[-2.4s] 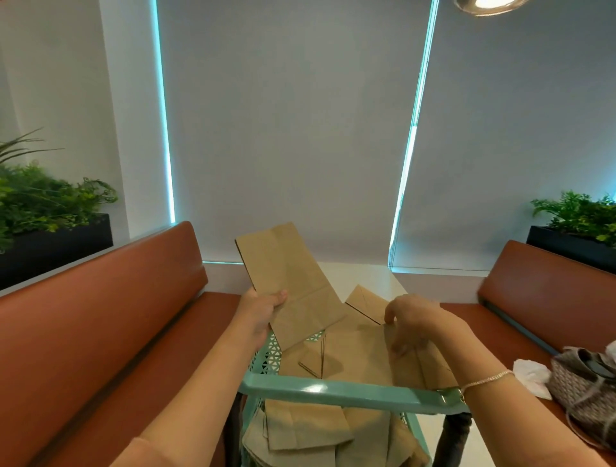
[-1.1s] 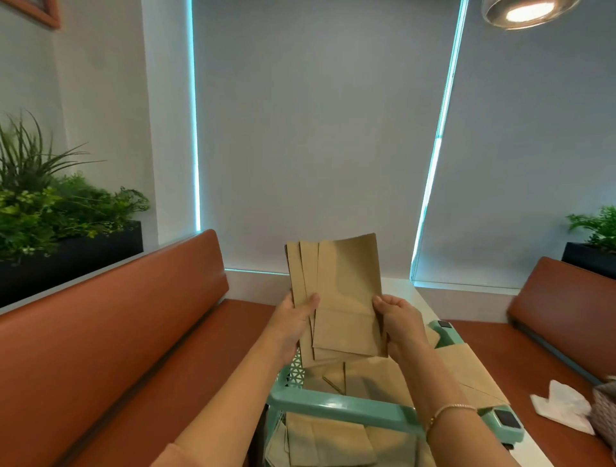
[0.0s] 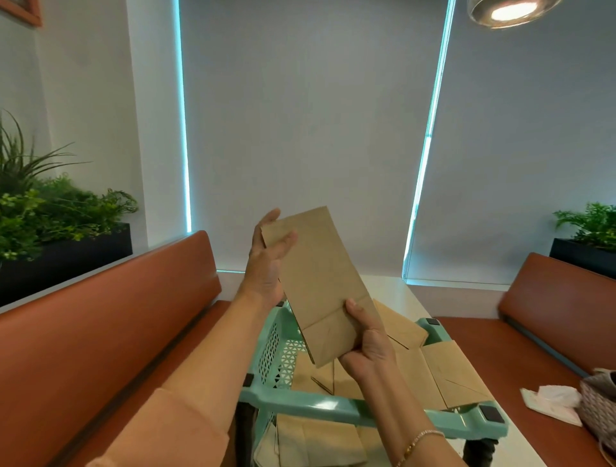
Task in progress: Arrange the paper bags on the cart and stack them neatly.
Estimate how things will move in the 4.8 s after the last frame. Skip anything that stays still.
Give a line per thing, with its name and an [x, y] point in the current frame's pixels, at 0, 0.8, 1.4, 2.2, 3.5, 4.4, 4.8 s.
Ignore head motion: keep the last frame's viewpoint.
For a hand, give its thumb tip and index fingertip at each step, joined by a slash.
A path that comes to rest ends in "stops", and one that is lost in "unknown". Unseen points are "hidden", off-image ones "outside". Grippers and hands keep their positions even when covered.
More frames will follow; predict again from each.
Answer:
stack of brown paper bags: [318, 284] [315, 296] [299, 285] [290, 289] [309, 308] [320, 282] [321, 278]
brown paper bag: [443, 376] [443, 376] [403, 353] [333, 294] [332, 306] hidden hidden
left hand: [299, 233]/[286, 214] [314, 315]/[306, 293] [301, 300]/[292, 285] [321, 300]/[311, 283] [310, 287]/[315, 284] [301, 226]/[284, 218] [336, 310]/[329, 288]
right hand: [336, 303]/[342, 296] [377, 337]/[380, 314] [401, 308]/[400, 303] [360, 298]/[361, 299] [348, 316]/[346, 302] [339, 307]/[347, 296] [338, 302]/[346, 291]

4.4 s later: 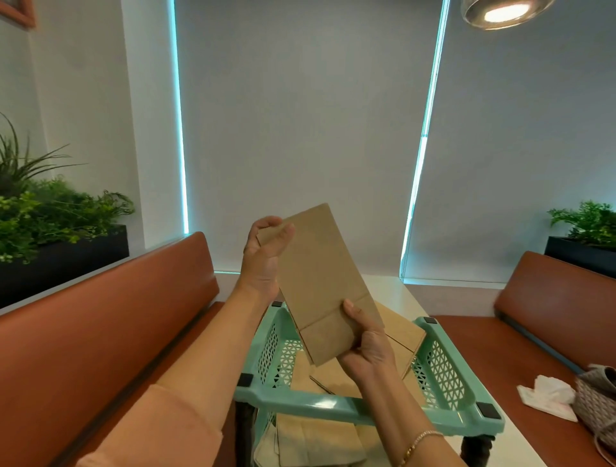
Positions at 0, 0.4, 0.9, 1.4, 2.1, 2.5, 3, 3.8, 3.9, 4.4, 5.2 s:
stack of brown paper bags: [318, 282] [319, 277] [308, 305] [301, 307] [301, 303] [303, 303] [293, 299] [312, 270] [317, 278] [323, 288] [304, 294]
brown paper bag: hidden hidden hidden [381, 354] [385, 335] [390, 242] [316, 287] hidden hidden hidden hidden
brown paper bag: hidden hidden hidden hidden hidden [389, 349] [389, 349] [389, 349] [389, 349] [389, 349] [373, 350]
left hand: [299, 226]/[282, 219] [334, 309]/[327, 288] [311, 322]/[301, 302] [304, 325]/[297, 311] [305, 321]/[297, 308] [306, 316]/[301, 298] [303, 298]/[285, 278] [318, 283]/[313, 269] [325, 279]/[322, 264] [316, 256]/[301, 231] [308, 320]/[299, 298]
right hand: [337, 307]/[345, 296] [336, 302]/[344, 291] [339, 310]/[346, 307] [356, 325]/[373, 305] [385, 277]/[372, 261] [436, 229]/[444, 228] [356, 310]/[357, 315] [339, 305]/[341, 305] [336, 309]/[341, 303] [330, 317]/[338, 307] [371, 309]/[369, 290]

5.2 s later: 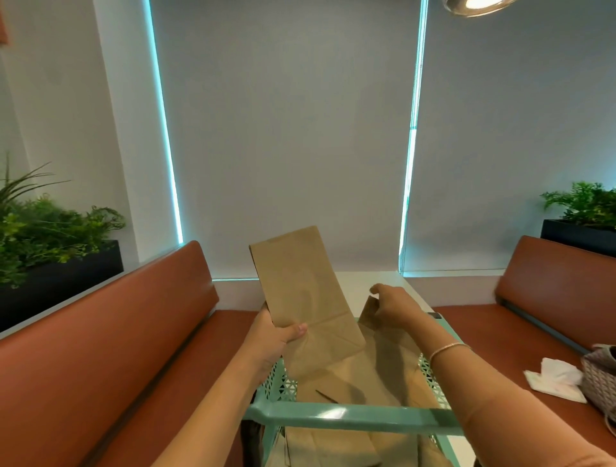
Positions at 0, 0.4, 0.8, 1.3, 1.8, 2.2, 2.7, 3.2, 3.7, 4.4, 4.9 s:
stack of brown paper bags: [304, 299] [304, 299] [297, 307] [300, 302] [303, 303] [318, 301] [331, 294] [295, 283] [290, 290] [314, 289] [335, 305]
brown paper bag: [380, 354] [402, 240] [344, 289] [328, 287] [346, 291] [330, 294] hidden hidden hidden hidden hidden
bunch of brown paper bags: hidden [357, 386] [357, 386] [357, 386] [357, 386] [357, 386] [357, 386] [357, 386] [363, 384] [389, 272] [364, 299]
left hand: [310, 325]/[299, 304] [309, 323]/[301, 300] [315, 306]/[303, 286] [307, 302]/[292, 283] [299, 293]/[290, 275] [313, 300]/[295, 280] [333, 309]/[313, 279] [301, 294]/[282, 273] [295, 297]/[275, 278] [324, 296]/[302, 273] [349, 314]/[324, 282]
right hand: [374, 308]/[370, 289] [425, 243]/[436, 239] [374, 309]/[393, 305] [358, 308]/[366, 295] [364, 313]/[368, 318] [329, 331]/[350, 323] [338, 330]/[343, 293] [380, 377]/[360, 343] [374, 368]/[361, 356] [398, 288]/[395, 286] [380, 305]/[384, 303]

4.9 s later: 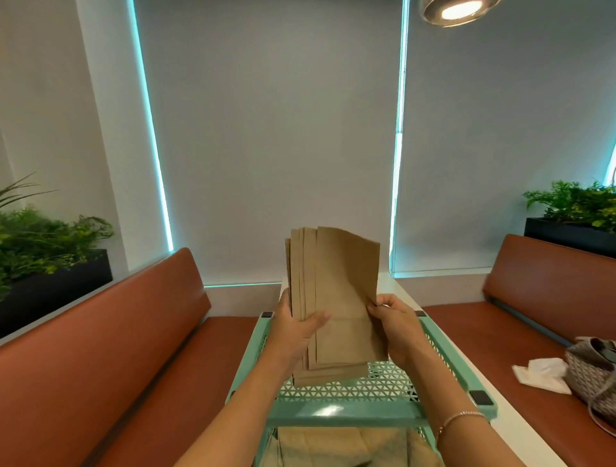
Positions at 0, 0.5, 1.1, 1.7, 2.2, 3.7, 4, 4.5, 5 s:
stack of brown paper bags: [322, 306] [331, 319] [339, 320] [333, 307] [351, 347] [345, 346] [346, 337] [350, 353] [350, 348]
bunch of brown paper bags: [342, 299] [357, 313] hidden hidden hidden hidden hidden hidden hidden
left hand: [335, 315]/[311, 284] [335, 329]/[304, 311] [348, 306]/[324, 282] [316, 292]/[309, 283] [324, 337]/[302, 311] [312, 339]/[305, 308] [309, 335]/[300, 312] [318, 345]/[321, 316] [312, 338]/[317, 322]
right hand: [366, 305]/[369, 303] [376, 308]/[383, 312] [349, 323]/[350, 298] [387, 349]/[379, 330] [389, 347]/[388, 294] [393, 360]/[387, 351] [386, 353]/[385, 328] [383, 348]/[400, 308] [389, 344]/[382, 308]

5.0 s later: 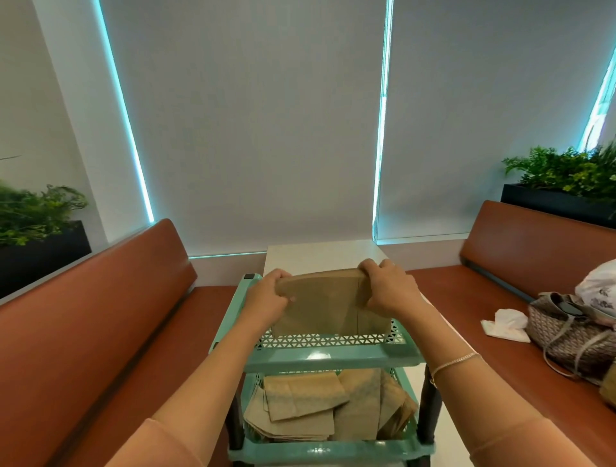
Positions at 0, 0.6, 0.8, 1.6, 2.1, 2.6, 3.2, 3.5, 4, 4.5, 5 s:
stack of brown paper bags: [329, 303] [329, 250] [328, 255] [332, 271] [321, 318] [321, 323] [327, 322] stops
folded brown paper bag: [304, 395] [304, 395] [304, 395] [304, 395] [304, 395] [304, 395] [304, 395] [304, 395] [312, 392] [313, 392] [320, 410]
left hand: [293, 294]/[296, 279] [303, 275]/[279, 257] [330, 301]/[312, 276] [295, 286]/[286, 270] [281, 318]/[280, 318] [284, 317]/[268, 313] [320, 318]/[314, 312] [317, 420]/[311, 415] [317, 415]/[301, 381] [310, 374]/[309, 384] [331, 384]/[323, 380]
right hand: [365, 297]/[359, 266] [357, 287]/[352, 263] [335, 296]/[337, 272] [371, 257]/[369, 232] [364, 319]/[367, 325] [364, 327]/[372, 329] [341, 321]/[337, 304] [343, 436]/[334, 418] [333, 414]/[337, 392] [316, 400]/[325, 398] [340, 393]/[336, 396]

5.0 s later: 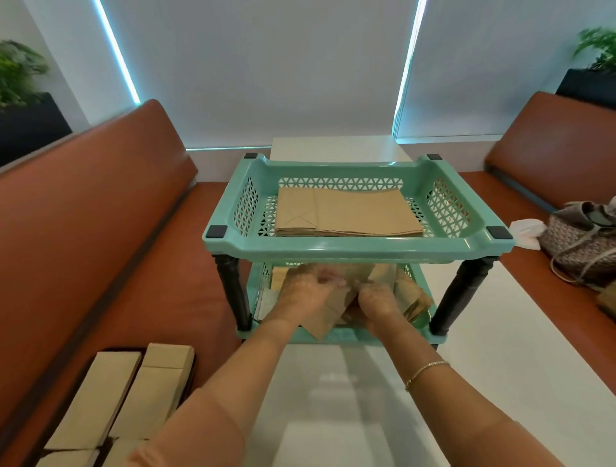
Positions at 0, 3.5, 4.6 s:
folded brown paper bag: [329, 300] [326, 304] [315, 295]
flat brown paper bag: [380, 277] [380, 277] [372, 291]
left hand: [344, 277]/[335, 273] [316, 271]/[310, 269] [308, 280]/[296, 271]
right hand: [352, 286]/[347, 289] [323, 272]/[335, 269] [394, 257]/[394, 258]

